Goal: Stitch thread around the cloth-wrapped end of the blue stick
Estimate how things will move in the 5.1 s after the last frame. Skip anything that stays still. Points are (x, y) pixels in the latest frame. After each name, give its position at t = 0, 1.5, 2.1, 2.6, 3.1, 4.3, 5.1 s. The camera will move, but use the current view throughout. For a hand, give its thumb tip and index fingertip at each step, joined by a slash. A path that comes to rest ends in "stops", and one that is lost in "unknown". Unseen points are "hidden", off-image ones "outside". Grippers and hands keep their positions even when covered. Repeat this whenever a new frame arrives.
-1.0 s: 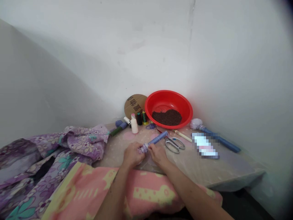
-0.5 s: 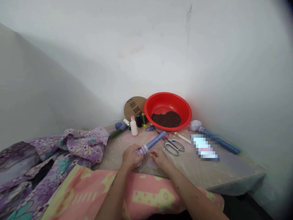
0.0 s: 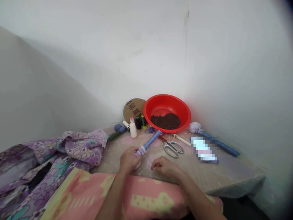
right hand: (155, 170)/(152, 173) (147, 158)/(144, 155) (147, 159)/(143, 156) (147, 159)/(143, 158) (148, 159)/(144, 157) (146, 160)/(144, 161) (144, 158)/(144, 158)

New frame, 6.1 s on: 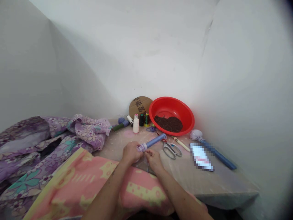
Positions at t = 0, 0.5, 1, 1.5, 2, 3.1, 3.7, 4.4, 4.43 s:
blue stick with cloth-wrapped end: (148, 144) (148, 144) (149, 143) (143, 148) (143, 150) (149, 150) (152, 151) stops
sewing needle with thread: (145, 152) hidden hidden hidden hidden hidden (165, 120) (157, 133) (160, 131)
left hand: (142, 152)/(140, 146) (142, 151)/(140, 147) (142, 151)/(140, 148) (141, 151)/(140, 148) (142, 152)/(139, 148) (147, 153)/(141, 149) (147, 155)/(141, 151) stops
right hand: (145, 153)/(143, 154) (145, 151)/(145, 150) (146, 151)/(144, 147) (144, 145)/(144, 145) (142, 144)/(142, 145) (147, 137)/(145, 139) (168, 121)/(167, 121) (158, 133)/(158, 135) (162, 131)/(161, 133)

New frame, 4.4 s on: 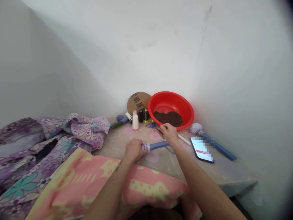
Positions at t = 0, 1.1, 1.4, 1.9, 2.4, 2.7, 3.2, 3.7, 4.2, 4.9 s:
sewing needle with thread: (160, 126) (163, 123) (164, 122) (173, 117) (152, 134) (145, 148) (147, 148) (148, 149) stops
right hand: (162, 126)/(162, 128) (147, 144)/(148, 145) (166, 122)/(166, 124) (175, 119)/(175, 120) (155, 135)/(151, 134) (147, 150)/(143, 149) (150, 151)/(146, 147) (151, 152)/(147, 148) (151, 152)/(147, 148) (149, 152)/(147, 151)

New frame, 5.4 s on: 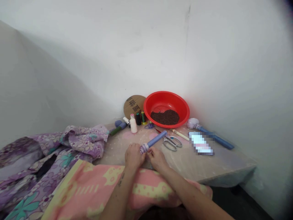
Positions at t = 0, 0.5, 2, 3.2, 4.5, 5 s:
right hand: (149, 153)/(148, 153) (149, 151)/(146, 147) (144, 138)/(144, 141) (148, 149)/(147, 147) (148, 146)/(145, 146) (163, 124)/(161, 125)

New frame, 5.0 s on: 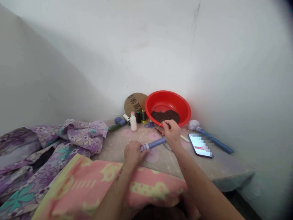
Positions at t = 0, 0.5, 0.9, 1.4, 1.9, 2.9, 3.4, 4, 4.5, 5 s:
blue stick with cloth-wrapped end: (150, 145) (150, 145) (150, 146) (147, 139) (149, 142) stops
sewing needle with thread: (162, 123) (171, 120) (173, 120) (153, 136) (142, 153) (144, 146) (145, 143) (147, 148) stops
left hand: (147, 151)/(141, 149) (146, 150)/(141, 148) (145, 152)/(141, 149) (141, 149)/(141, 144) (141, 151)/(141, 145) (142, 149)/(141, 144) (141, 151)/(141, 143) (142, 148)/(141, 144) stops
right hand: (165, 123)/(163, 124) (174, 121)/(172, 122) (176, 122)/(173, 122) (155, 137)/(154, 138) (142, 153)/(143, 155) (150, 155)/(152, 150) (147, 144)/(145, 147) (149, 149)/(146, 148) (147, 151)/(144, 148) (148, 151)/(143, 149)

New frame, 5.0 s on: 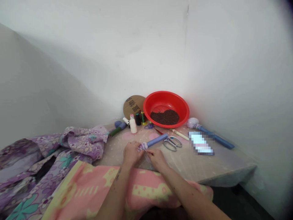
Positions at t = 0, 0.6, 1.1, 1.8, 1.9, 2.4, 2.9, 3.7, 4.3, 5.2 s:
sewing needle with thread: (146, 151) (146, 151) (146, 152) (146, 151) (146, 151) hidden hidden (147, 159) (146, 150) (145, 137)
right hand: (149, 153)/(144, 151) (149, 153)/(144, 152) (148, 153)/(145, 155) (148, 152)/(146, 153) (147, 152)/(145, 153) (146, 151)/(145, 152) (147, 151)/(145, 148) (150, 165)/(145, 162) (148, 147)/(147, 147) (148, 131)/(148, 134)

